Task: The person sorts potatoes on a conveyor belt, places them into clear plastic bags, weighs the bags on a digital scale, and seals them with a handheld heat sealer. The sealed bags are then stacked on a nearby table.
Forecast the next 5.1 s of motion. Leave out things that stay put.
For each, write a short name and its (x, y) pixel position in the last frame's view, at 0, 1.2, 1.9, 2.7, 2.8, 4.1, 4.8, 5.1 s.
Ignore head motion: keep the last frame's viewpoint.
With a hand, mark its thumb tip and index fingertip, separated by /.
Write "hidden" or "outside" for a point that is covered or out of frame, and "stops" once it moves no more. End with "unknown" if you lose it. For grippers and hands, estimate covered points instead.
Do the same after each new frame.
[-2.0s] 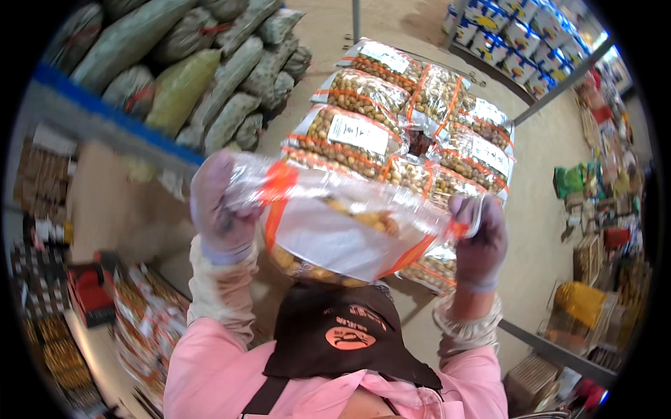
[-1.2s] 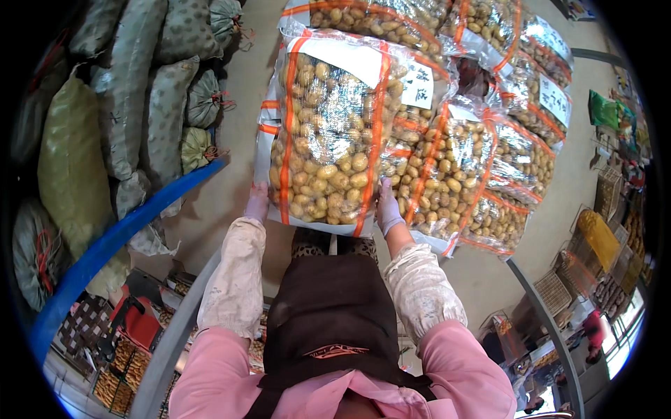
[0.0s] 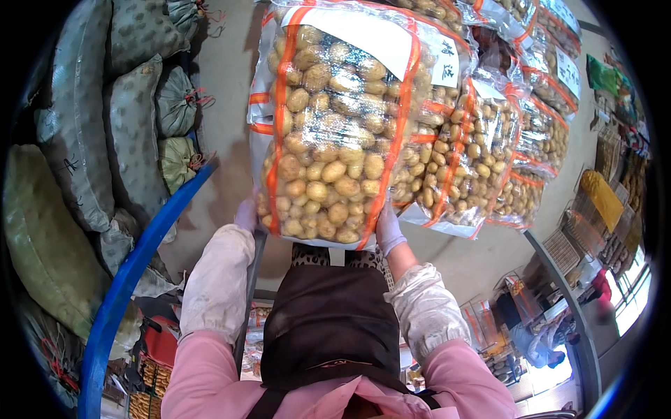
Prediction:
clear bag of potatoes with orange stripes: (333, 128) (331, 113) (327, 128) (322, 128) (319, 128) (306, 133) (305, 131) (311, 129)
left hand: (256, 193)/(263, 200) (245, 78)/(260, 69) (255, 188)/(265, 191) (256, 216)/(265, 217) (258, 212)/(265, 214) (259, 208)/(268, 215) (250, 188)/(252, 187) (264, 180)/(252, 174)
right hand: (384, 198)/(373, 194) (415, 81)/(429, 69) (380, 205)/(367, 199) (265, 131)/(254, 107) (266, 130)/(254, 106) outside (270, 137)/(255, 117) (273, 146)/(261, 114)

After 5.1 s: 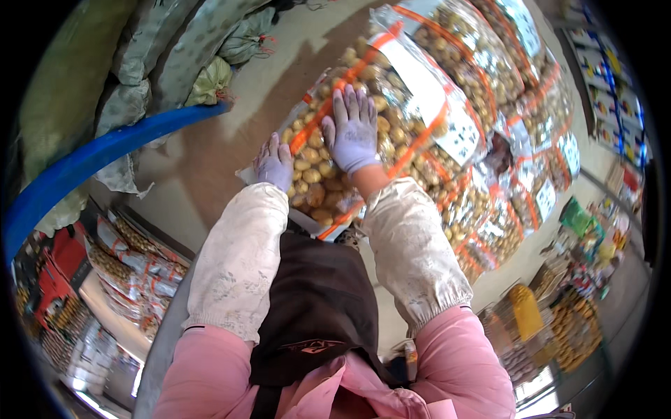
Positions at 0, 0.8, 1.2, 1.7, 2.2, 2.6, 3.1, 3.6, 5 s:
clear bag of potatoes with orange stripes: (362, 131) (348, 154) (348, 154) (348, 154) hidden hidden hidden hidden hidden
white paper label with black writing: hidden hidden hidden hidden hidden (466, 371) (466, 371) (464, 365) (420, 390)
left hand: (285, 145)/(273, 135) (251, 244)/(249, 235) (231, 257)/(230, 262) (369, 293)/(365, 293) (438, 306)/(438, 302) (458, 342)/(456, 337) (456, 365)/(457, 358) (461, 359)/(466, 357) (451, 382)/(453, 380)
right hand: (329, 123)/(339, 96) (359, 345)/(363, 338) (340, 349)/(341, 344) (349, 361)/(347, 355) (352, 359)/(350, 354) (366, 366)/(361, 361) (386, 383)/(385, 381) (416, 387)/(411, 385) (411, 388)/(408, 386)

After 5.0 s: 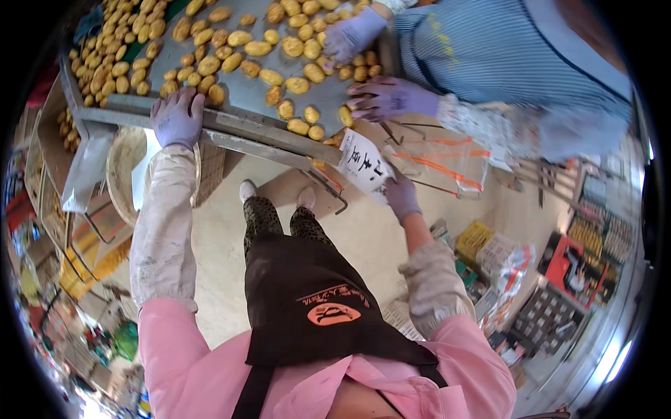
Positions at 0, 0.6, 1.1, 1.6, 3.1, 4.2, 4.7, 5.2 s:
white paper label with black writing: (364, 166) (308, 156) (302, 155) (296, 155) hidden hidden hidden hidden
right hand: (386, 179)/(387, 171) (363, 132)/(363, 123) (313, 146)/(311, 138) (332, 126)/(331, 120) (241, 71)/(247, 56) outside (229, 83)/(215, 70) (243, 104)/(244, 97)

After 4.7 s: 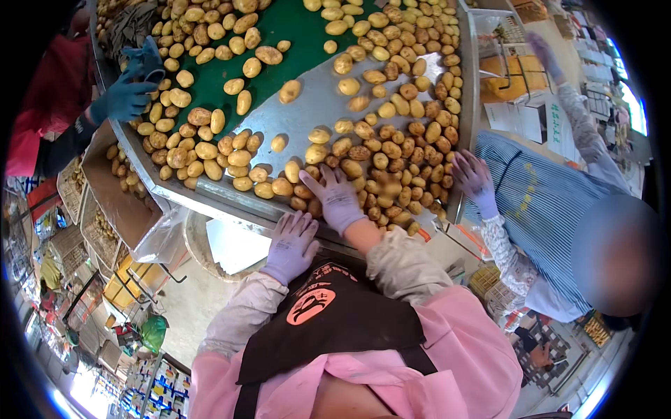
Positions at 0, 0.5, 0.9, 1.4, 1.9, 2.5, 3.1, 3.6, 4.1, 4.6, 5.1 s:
brownish oval potato: hidden (290, 250) (284, 252) (263, 275) (259, 293) (226, 319) (240, 273) hidden hidden hidden hidden
left hand: (315, 242)/(314, 221) (284, 234)/(299, 227) (272, 244)/(274, 230) (254, 266)/(255, 261) (247, 287)/(251, 284) (217, 329)/(218, 314) (222, 295)/(236, 278) (213, 261)/(227, 251) (210, 146)/(191, 137) (199, 33)/(187, 19) (277, 69)/(271, 44)
right hand: (329, 187)/(316, 170) (344, 216)/(342, 202) (326, 166)/(325, 161) (280, 163)/(274, 151) (161, 241)/(155, 223) (67, 330)/(56, 321) (220, 255)/(226, 269) (205, 227)/(197, 198) (317, 108)/(320, 98) outside (307, 62)/(310, 33)

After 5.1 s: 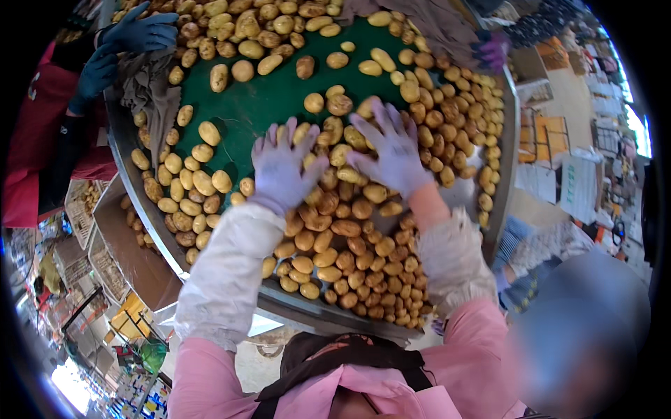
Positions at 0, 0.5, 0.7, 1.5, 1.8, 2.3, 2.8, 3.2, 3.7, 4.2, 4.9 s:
small yellow potato: hidden hidden hidden (307, 327) (293, 351) (270, 360) hidden hidden hidden hidden hidden
golden oval potato: hidden hidden hidden hidden hidden hidden hidden hidden hidden (250, 239) (285, 332)
left hand: (319, 161)/(314, 127) (320, 302)/(319, 281) (315, 290)/(311, 273) (298, 313)/(309, 310) (279, 341)/(289, 340) (266, 361)/(258, 349) (163, 295)/(163, 281) (351, 313)/(343, 290) (329, 289)/(338, 275) (257, 255)/(245, 234) (295, 346)/(270, 327)
right hand: (352, 157)/(358, 120) (392, 244)/(388, 228) (363, 160)/(359, 139) (377, 172)/(369, 148) (263, 363)/(244, 343) (130, 392)/(102, 364) (374, 315)/(366, 305) (341, 279)/(338, 264) (350, 280)/(351, 255) (289, 234)/(275, 216) (273, 345)/(272, 312)

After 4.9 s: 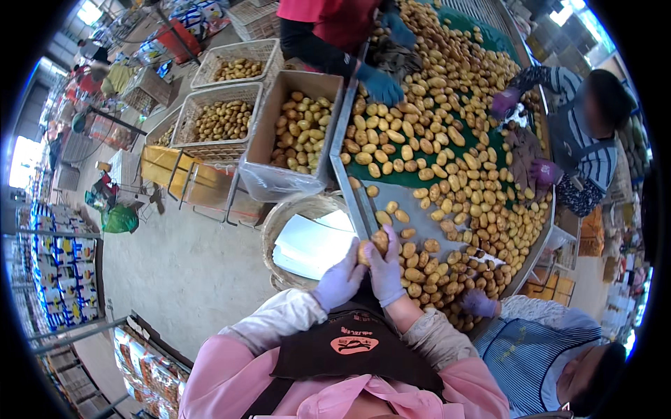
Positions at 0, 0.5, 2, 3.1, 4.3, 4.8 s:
golden oval potato: (365, 251) (290, 286) hidden hidden hidden hidden
left hand: (361, 268)/(354, 241) (280, 263)/(285, 253) (397, 247)/(409, 232) (297, 247)/(302, 246) (405, 303)/(418, 292) (414, 145)/(416, 133)
right hand: (365, 243)/(382, 223) (232, 45)/(244, 3) (446, 264)/(458, 253) (407, 278)/(409, 266) (469, 236)/(475, 228) (489, 205)/(488, 205)

